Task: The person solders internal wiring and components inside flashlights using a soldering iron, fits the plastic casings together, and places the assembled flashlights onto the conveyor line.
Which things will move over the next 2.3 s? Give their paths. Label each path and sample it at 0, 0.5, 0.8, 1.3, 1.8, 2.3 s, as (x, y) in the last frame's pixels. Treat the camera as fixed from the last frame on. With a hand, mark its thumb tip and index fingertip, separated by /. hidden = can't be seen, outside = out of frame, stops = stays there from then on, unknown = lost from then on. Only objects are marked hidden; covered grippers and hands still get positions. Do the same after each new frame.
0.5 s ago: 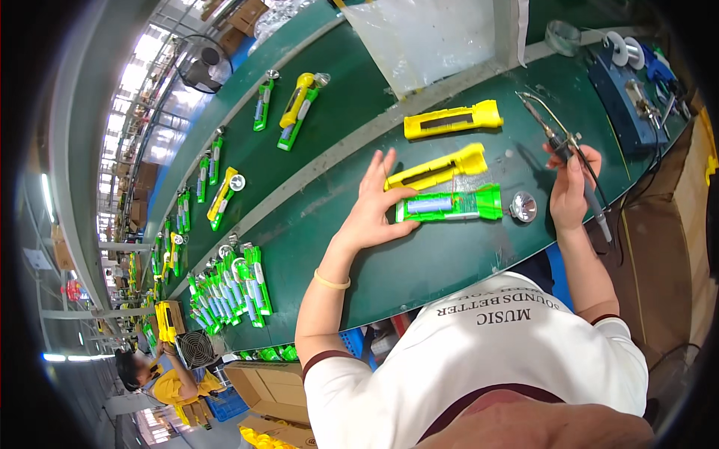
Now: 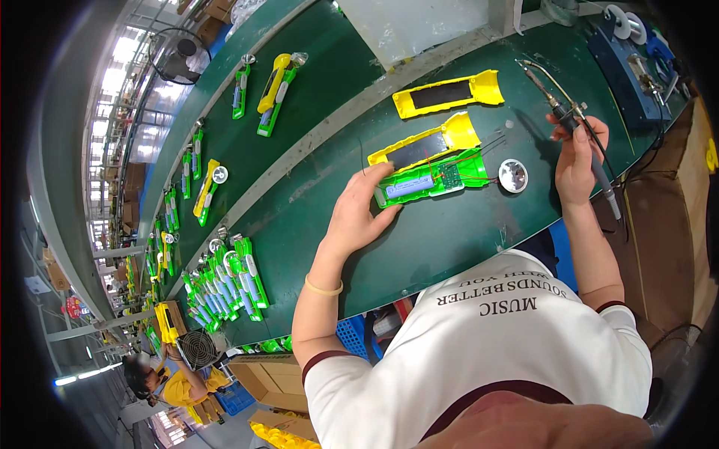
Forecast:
soldering iron with solder feeder: (577, 132) (566, 157) (546, 170) (540, 185) (533, 195) (540, 188)
green flashlight half with battery, circuit board and reflector: (436, 180) (436, 195) stops
left hand: (395, 212)/(390, 168) (383, 222)/(321, 155) (416, 205)/(380, 154) (432, 187)/(431, 179) (434, 195)/(437, 189) (439, 192)/(440, 186)
right hand: (579, 129)/(579, 119) (577, 160)/(571, 141) (551, 167)/(546, 153) (531, 177)/(543, 171) (525, 192)/(536, 185) (530, 185)/(540, 179)

